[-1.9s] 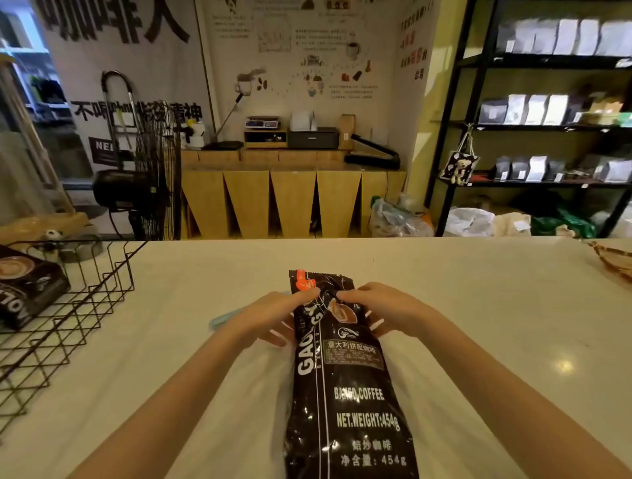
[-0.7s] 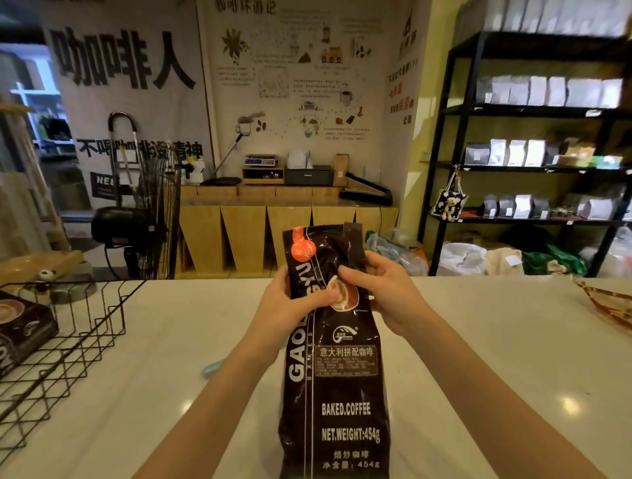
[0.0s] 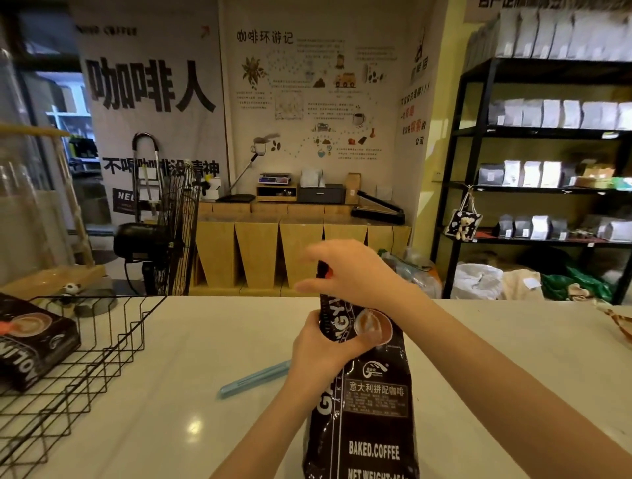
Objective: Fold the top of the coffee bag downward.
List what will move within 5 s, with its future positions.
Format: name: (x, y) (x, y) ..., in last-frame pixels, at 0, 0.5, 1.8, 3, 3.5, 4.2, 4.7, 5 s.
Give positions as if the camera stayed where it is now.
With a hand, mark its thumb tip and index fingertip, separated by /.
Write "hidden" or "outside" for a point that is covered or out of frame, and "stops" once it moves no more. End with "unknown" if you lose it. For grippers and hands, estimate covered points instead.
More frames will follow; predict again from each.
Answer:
left hand: (384, 332)/(344, 308) (376, 343)/(362, 323) (351, 317)/(355, 322) (361, 292)/(314, 259) (401, 279)/(386, 294) (414, 263)/(385, 280) (342, 310)/(342, 317) (336, 305)/(346, 312)
right hand: (294, 283)/(296, 256) (306, 239)/(327, 261) (319, 246)/(317, 225) (381, 301)/(362, 310) (380, 303)/(361, 309) (374, 324)/(360, 341) (381, 306)/(365, 320) (371, 302)/(365, 319)

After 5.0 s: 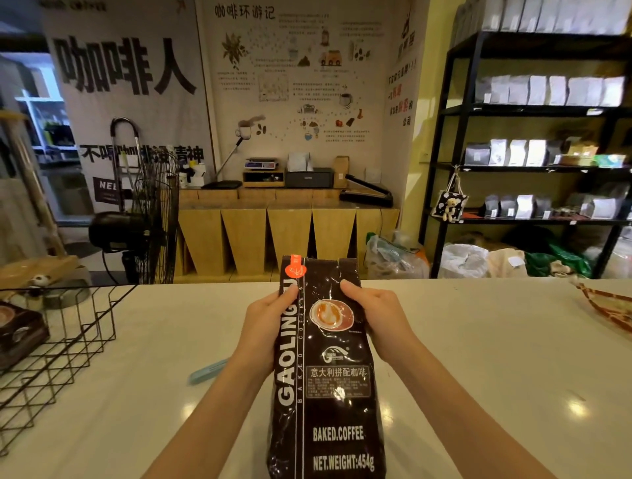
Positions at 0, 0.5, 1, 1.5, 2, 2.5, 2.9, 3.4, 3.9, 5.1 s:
dark brown coffee bag: (326, 379) (328, 381) (329, 389) (328, 390) (328, 398) (328, 399) stops
left hand: (301, 288)/(312, 295) (292, 278)/(301, 254) (317, 315)/(313, 279) (312, 305)/(314, 273) (309, 306)/(312, 282) (310, 302)/(311, 292) (305, 289)/(313, 289) (313, 295)/(310, 291) (314, 293)/(315, 290) (300, 279)/(311, 292)
right hand: (337, 285)/(332, 301) (340, 283)/(348, 245) (335, 298)/(331, 280) (336, 312)/(335, 278) (336, 313)/(333, 273) (340, 305)/(337, 287) (340, 300)/(337, 288) (343, 305)/(339, 285) (347, 294)/(338, 296) (348, 294)/(334, 308)

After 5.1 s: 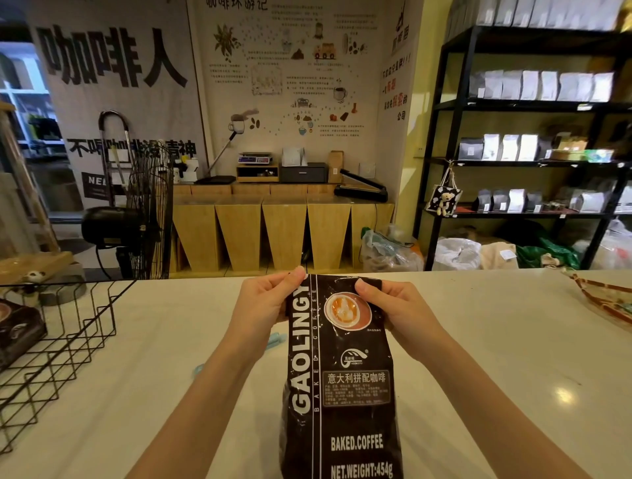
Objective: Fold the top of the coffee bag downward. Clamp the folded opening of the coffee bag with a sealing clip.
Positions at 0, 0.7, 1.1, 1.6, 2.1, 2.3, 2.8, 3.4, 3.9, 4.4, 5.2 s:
light blue sealing clip: (274, 341) (274, 341) (274, 341) (274, 341) (242, 354) (245, 351) (262, 290) (312, 271) (337, 289) (358, 305) (361, 291)
left hand: (307, 271)/(318, 283) (308, 275)/(320, 286) (307, 274)/(320, 285) (307, 274)/(320, 284) (237, 362)/(238, 342) (238, 357)/(239, 349) (260, 296)/(262, 285) (316, 289)/(310, 271) (314, 291)/(335, 269) (329, 287)/(331, 299) (331, 286)/(332, 287)
right hand: (355, 285)/(340, 299) (353, 284)/(341, 289) (353, 285)/(339, 291) (350, 280)/(340, 286) (349, 281)/(343, 287) (351, 281)/(344, 287) (352, 282)/(346, 289) (353, 281)/(347, 287) (354, 281)/(347, 284) (355, 276)/(348, 286) (354, 269)/(347, 261)

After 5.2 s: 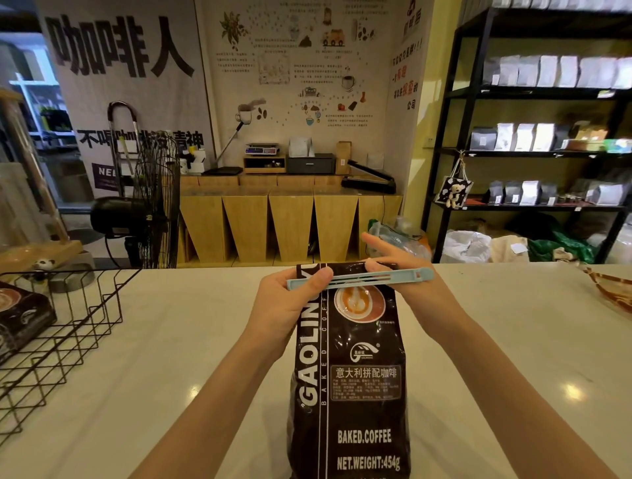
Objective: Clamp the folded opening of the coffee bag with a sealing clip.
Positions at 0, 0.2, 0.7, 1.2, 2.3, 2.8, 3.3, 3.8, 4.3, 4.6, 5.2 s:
dark brown coffee bag: (349, 385) (350, 384) (349, 383) (346, 381) (346, 378) (343, 377) (337, 385) (336, 388) stops
light blue sealing clip: (359, 279) (363, 277) (361, 282) (352, 282) (343, 285) (342, 283) (368, 284) (374, 281) (379, 284) stops
left hand: (333, 275)/(334, 277) (333, 273)/(335, 277) (333, 276)/(333, 274) (323, 267)/(331, 271) (297, 287)/(308, 281) (295, 269)/(302, 269) (386, 293)/(389, 271) (381, 290)/(382, 274) (385, 291)/(384, 277) (382, 292)/(379, 281) (384, 291)/(375, 283)
right hand: (356, 259)/(350, 251) (370, 261)/(347, 250) (395, 239)/(357, 274) (384, 276)/(374, 275) (381, 276)/(367, 277) (380, 278)/(368, 275) (379, 281)/(374, 281) (392, 290)/(380, 280) (386, 285)/(381, 282) (386, 286)/(375, 283) (387, 284)/(376, 285)

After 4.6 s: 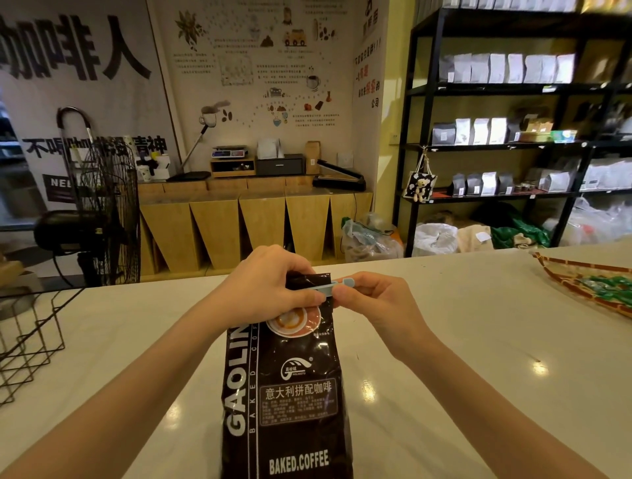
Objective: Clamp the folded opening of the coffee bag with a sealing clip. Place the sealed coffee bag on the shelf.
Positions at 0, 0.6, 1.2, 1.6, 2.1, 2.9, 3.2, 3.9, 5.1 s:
dark brown coffee bag: (284, 402) (286, 403) (285, 404) (288, 397) (288, 393) (130, 310) outside outside outside
light blue sealing clip: (318, 289) (318, 289) (322, 290) (305, 292) (283, 300) (99, 204) outside outside outside
left hand: (329, 295)/(328, 284) (332, 294)/(323, 286) (331, 295)/(329, 284) (325, 299)/(314, 244) (263, 383)/(263, 341) (81, 302)/(70, 263) outside outside outside
right hand: (333, 288)/(325, 286) (333, 287)/(326, 288) (338, 277)/(319, 288) (341, 274)/(320, 287) (340, 283)/(320, 289) (176, 305)/(178, 280) outside outside outside

